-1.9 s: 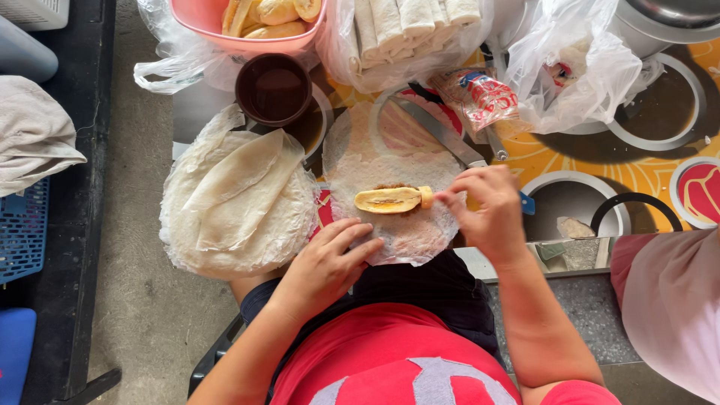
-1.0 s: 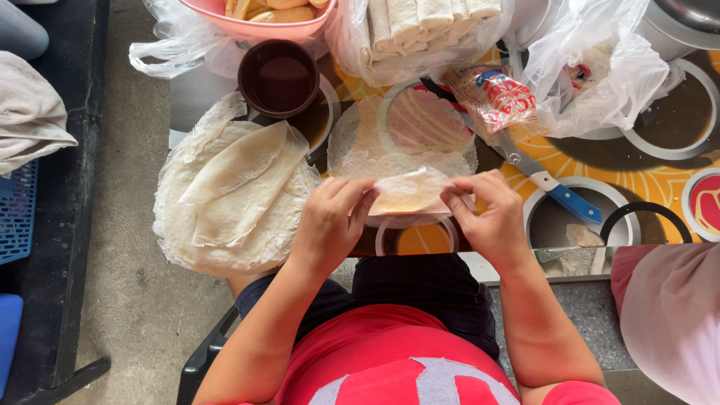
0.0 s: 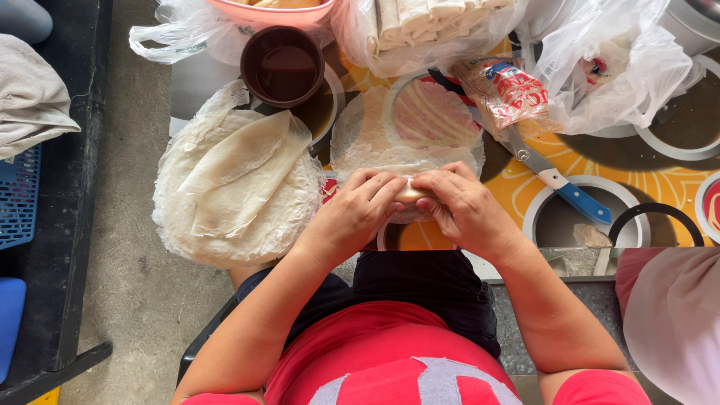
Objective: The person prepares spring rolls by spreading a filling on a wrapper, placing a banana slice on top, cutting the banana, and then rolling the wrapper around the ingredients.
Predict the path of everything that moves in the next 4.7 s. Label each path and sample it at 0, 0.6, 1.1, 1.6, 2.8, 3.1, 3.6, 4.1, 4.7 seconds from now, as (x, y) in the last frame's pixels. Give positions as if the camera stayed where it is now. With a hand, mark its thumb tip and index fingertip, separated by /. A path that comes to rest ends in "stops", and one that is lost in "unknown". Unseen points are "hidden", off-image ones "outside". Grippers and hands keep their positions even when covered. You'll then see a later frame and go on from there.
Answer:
spring roll wrapper with banana filling: (408, 183) (411, 185) (410, 183) (412, 169) (404, 157) (408, 156) (425, 157) (425, 150) (410, 161)
left hand: (399, 209)/(404, 180) (406, 240)/(401, 184) (387, 209)/(399, 179) (400, 172)/(401, 172) (340, 177)/(333, 174) (345, 185)/(348, 170) (369, 183)/(378, 166) (451, 201)/(447, 153) (384, 183)/(389, 146)
right hand: (423, 203)/(414, 182) (417, 223)/(417, 209) (427, 209)/(421, 185) (429, 172)/(425, 160) (390, 175)/(355, 165) (393, 185)/(360, 170) (468, 184)/(464, 166) (464, 163)/(470, 158) (444, 182)/(442, 172)

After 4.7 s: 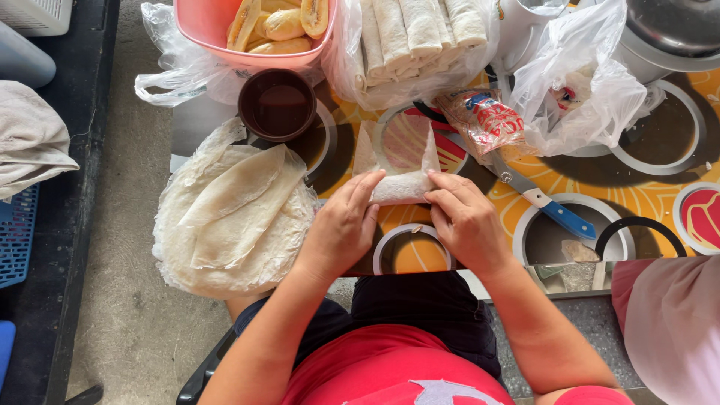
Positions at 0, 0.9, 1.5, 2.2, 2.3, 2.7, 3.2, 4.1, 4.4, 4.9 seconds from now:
spring roll wrapper with banana filling: (401, 186) (401, 199) (401, 209) (376, 213) (376, 213) (389, 220) (385, 218) (394, 211) (395, 190) (392, 186)
left hand: (377, 207)/(380, 173) (355, 210)/(381, 187) (386, 233)/(384, 201) (415, 257)/(404, 214) (415, 257)/(404, 213) (414, 253)/(393, 211) (415, 254)/(397, 209) (357, 229)/(366, 207) (355, 186)/(360, 178) (367, 210)/(380, 180)
right hand: (433, 204)/(430, 195) (444, 202)/(421, 190) (418, 227)/(420, 200) (279, 154)/(259, 117) (283, 156)/(261, 116) (423, 210)/(398, 175) (399, 236)/(378, 174) (426, 226)/(427, 205) (431, 181)/(428, 173) (415, 201)/(402, 181)

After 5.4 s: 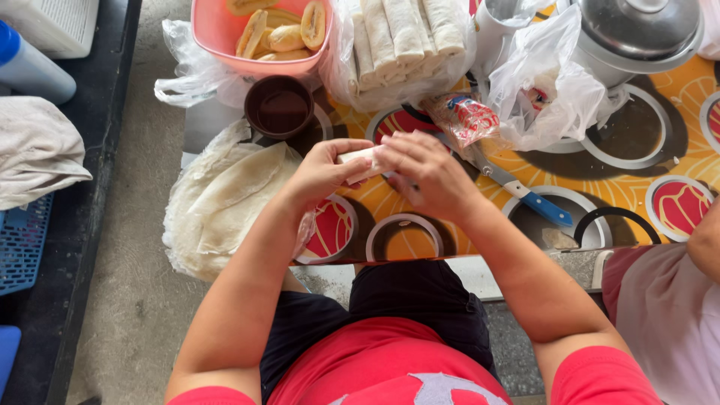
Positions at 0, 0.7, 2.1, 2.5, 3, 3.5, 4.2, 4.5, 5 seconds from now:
spring roll wrapper with banana filling: (364, 162) outside (439, 23) stops
thin translucent spring roll wrapper: (241, 197) (241, 197) (272, 240) (317, 219) (353, 141) (392, 228) (401, 219) stops
left hand: (369, 158)/(376, 148) (338, 184)/(344, 159) (277, 203)/(267, 196) (289, 223)/(289, 205) (288, 151)/(290, 126) (348, 271)/(358, 261) (364, 194)/(369, 174) (379, 175)/(364, 173) (380, 166)/(358, 168)
right hand: (396, 175)/(381, 150) outside (280, 227)/(251, 186) (343, 203)/(332, 196) (396, 93)/(384, 87) (441, 276)/(430, 262) (434, 187)/(429, 178) (419, 193)/(418, 175) (396, 171)/(401, 166)

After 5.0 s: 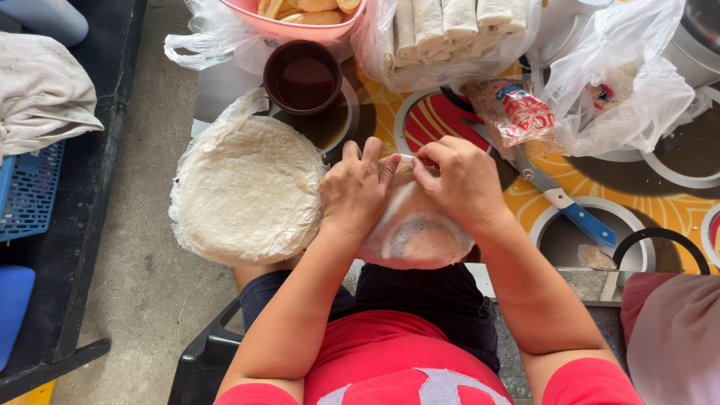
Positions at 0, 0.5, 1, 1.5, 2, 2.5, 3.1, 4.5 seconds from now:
thin translucent spring roll wrapper: (412, 216) (415, 216) (425, 173) (434, 184) (385, 248) (364, 283) (445, 129) (390, 164)
left hand: (399, 157)/(375, 156) (399, 164)/(385, 155) (393, 147)/(390, 141) (402, 155)/(396, 148) (412, 235)/(406, 230) (374, 277)/(372, 276) (369, 143)/(376, 127) (360, 213)/(360, 192)
right hand: (416, 164)/(422, 159) (434, 165)/(430, 152) (483, 146)/(473, 133) (515, 148)/(495, 144) (402, 237)/(412, 211) (412, 281)/(409, 248) (495, 151)/(504, 131) (453, 161)/(454, 140)

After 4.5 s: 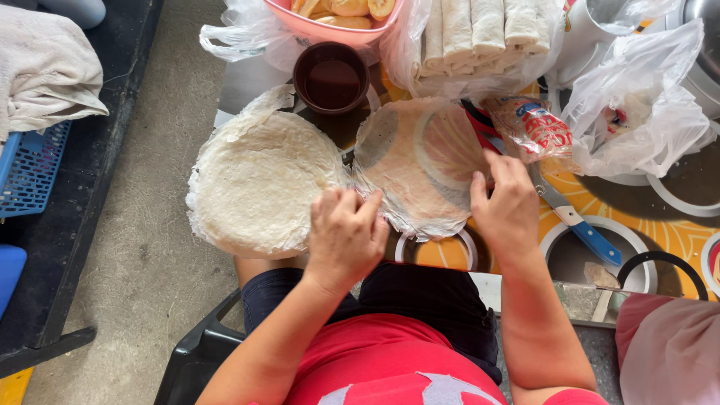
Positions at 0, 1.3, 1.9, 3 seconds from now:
left hand: (381, 213)/(382, 193) (344, 203)/(332, 184) (296, 216)/(290, 203) (289, 226)/(294, 215)
right hand: (474, 171)/(477, 151) (477, 191)/(482, 177) (338, 227)/(328, 220) (313, 188)/(306, 183)

